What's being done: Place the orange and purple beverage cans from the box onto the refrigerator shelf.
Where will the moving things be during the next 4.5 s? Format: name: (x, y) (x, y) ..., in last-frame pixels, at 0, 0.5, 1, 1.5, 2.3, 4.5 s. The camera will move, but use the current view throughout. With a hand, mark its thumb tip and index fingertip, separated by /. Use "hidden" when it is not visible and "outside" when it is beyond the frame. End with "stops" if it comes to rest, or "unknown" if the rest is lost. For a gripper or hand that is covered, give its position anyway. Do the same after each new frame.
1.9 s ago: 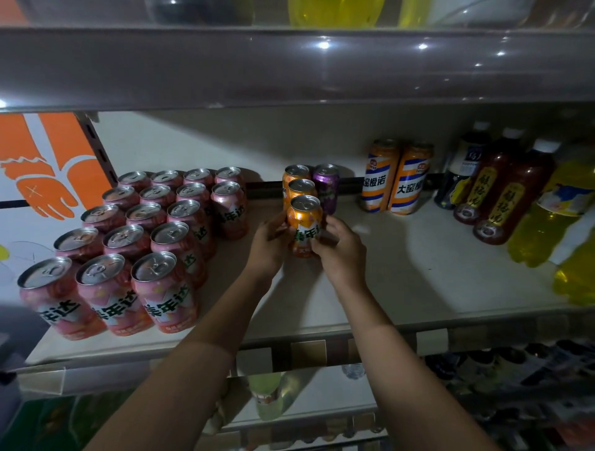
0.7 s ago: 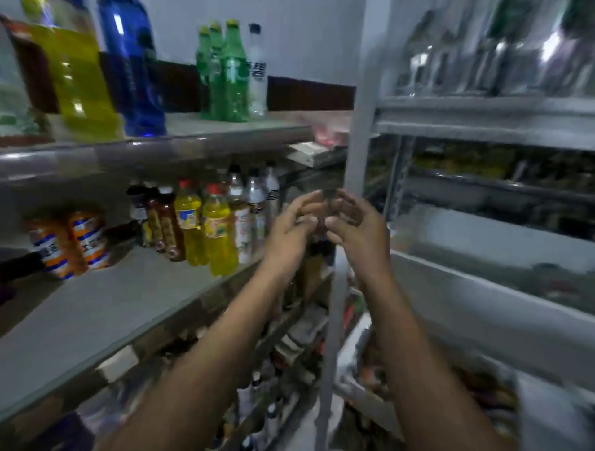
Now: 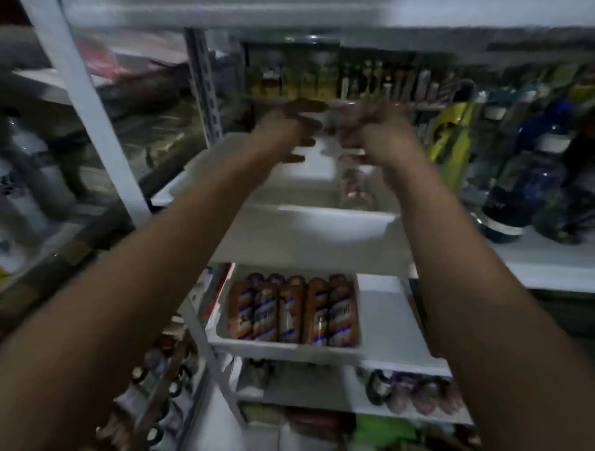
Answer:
pink soda can: (354, 186) (354, 186) (359, 198) (327, 164) (119, 133) hidden
left hand: (312, 128)/(323, 112) (334, 151)/(349, 149) (341, 184)/(354, 184) (320, 145)/(325, 147) (116, 164)/(76, 121) unknown
right hand: (340, 137)/(337, 115) (359, 164)/(352, 149) (345, 197)/(346, 190) (334, 156)/(327, 157) (131, 162)/(133, 126) unknown

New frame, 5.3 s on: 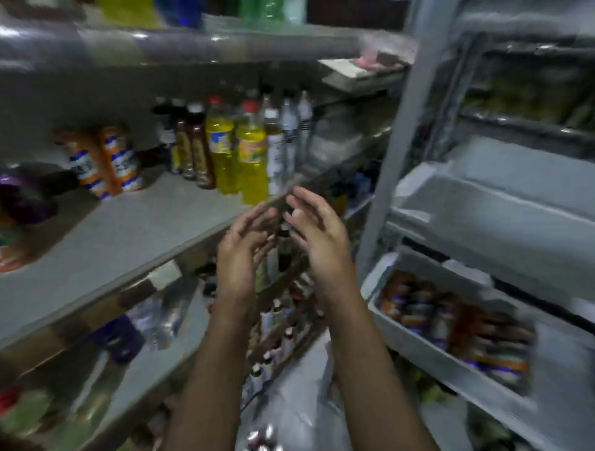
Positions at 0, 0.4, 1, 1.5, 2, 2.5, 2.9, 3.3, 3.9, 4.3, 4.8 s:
tall orange can with blue stripes: (509, 356) (509, 356) (509, 356) (509, 356) (509, 356) hidden hidden hidden (437, 318) (344, 289) (257, 270)
left hand: (264, 233)/(268, 205) (423, 252)/(437, 224) (449, 316)/(454, 294) (430, 361)/(435, 341) (468, 356)/(469, 340) unknown
right hand: (295, 211)/(295, 193) (452, 237)/(455, 216) (474, 315)/(477, 297) (487, 371)/(490, 356) (516, 376)/(517, 363) unknown

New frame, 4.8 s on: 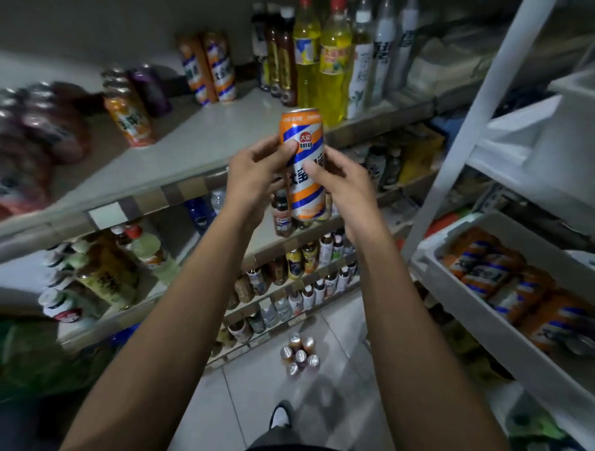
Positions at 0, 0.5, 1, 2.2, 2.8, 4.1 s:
tall orange can with blue stripes: (304, 165) (219, 104) (197, 75) stops
left hand: (295, 148)/(292, 140) (208, 82)/(205, 75) (191, 62)/(188, 61) (179, 66)/(167, 54) (304, 97)/(306, 75) (534, 303)/(554, 290)
right hand: (307, 166)/(311, 149) (223, 98)/(235, 84) (193, 69)/(204, 62) (207, 73)/(219, 57) (334, 104)/(348, 83) (570, 328)/outside

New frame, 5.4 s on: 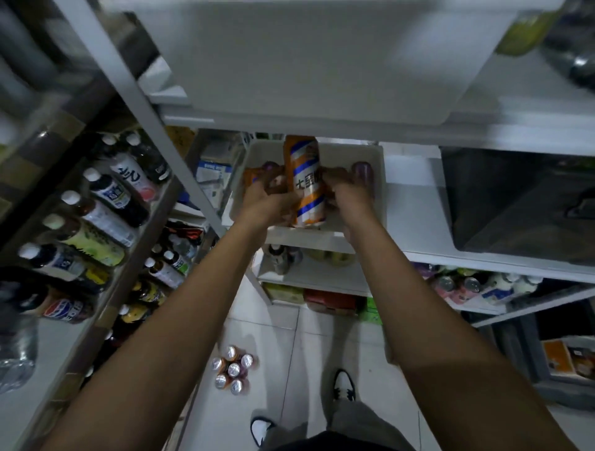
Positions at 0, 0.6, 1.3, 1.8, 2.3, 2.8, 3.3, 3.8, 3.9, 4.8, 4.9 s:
tall orange can with blue stripes: (305, 181) (122, 231) outside outside outside outside outside outside stops
left hand: (304, 196)/(292, 176) (105, 244)/(96, 225) outside outside outside outside outside outside outside (134, 190)/(130, 169) (176, 192)/(173, 173)
right hand: (324, 173)/(319, 174) (127, 235)/(125, 216) outside outside outside outside outside outside outside (181, 188)/(182, 159) (223, 193)/(227, 172)

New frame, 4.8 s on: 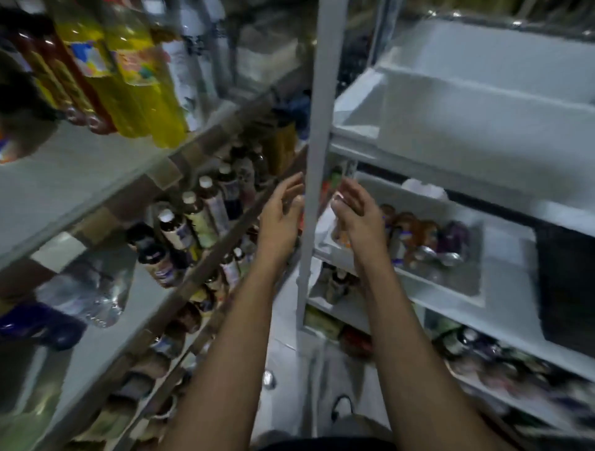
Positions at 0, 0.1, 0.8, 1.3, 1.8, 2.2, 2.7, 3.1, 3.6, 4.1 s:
tall orange can with blue stripes: (403, 240) (403, 240) (403, 240) (406, 240) (406, 241) (416, 222) (359, 221) (267, 218) (69, 157) outside
left hand: (301, 196)/(302, 178) (325, 206)/(327, 190) (386, 237)/(390, 223) (396, 241)/(396, 229) (396, 242)/(397, 230) (400, 227)/(400, 216) (358, 227)/(353, 208) (251, 228)/(241, 209) (8, 181)/outside outside
right hand: (334, 204)/(342, 182) (359, 218)/(365, 201) (422, 239)/(427, 228) (401, 246)/(407, 241) (399, 240)/(411, 239) (417, 224)/(423, 217) (368, 223)/(367, 214) (276, 218)/(276, 209) (57, 160)/(60, 152) outside

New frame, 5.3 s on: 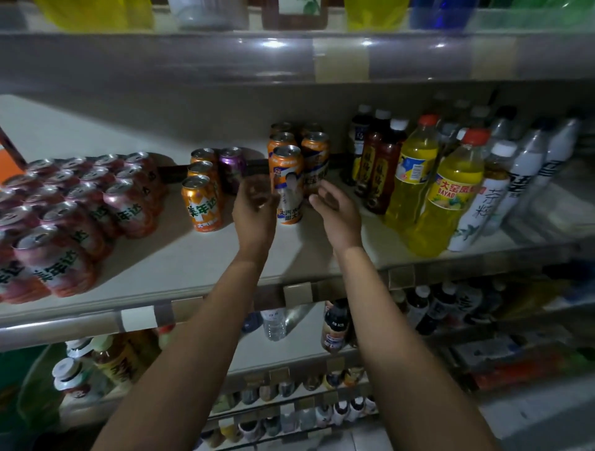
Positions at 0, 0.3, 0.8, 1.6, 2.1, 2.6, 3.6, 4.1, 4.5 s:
tall orange can with blue stripes: outside outside outside outside outside outside (426, 356) (360, 231) (336, 193)
left hand: (277, 197)/(268, 183) (330, 234)/(332, 210) (540, 434)/(552, 409) outside outside outside (415, 367)/(413, 338) (349, 236)/(339, 216) (335, 197)/(337, 177)
right hand: (310, 198)/(320, 183) (350, 236)/(359, 220) (559, 450)/(578, 435) outside outside outside (432, 377)/(449, 361) (368, 239)/(378, 219) (342, 196)/(347, 182)

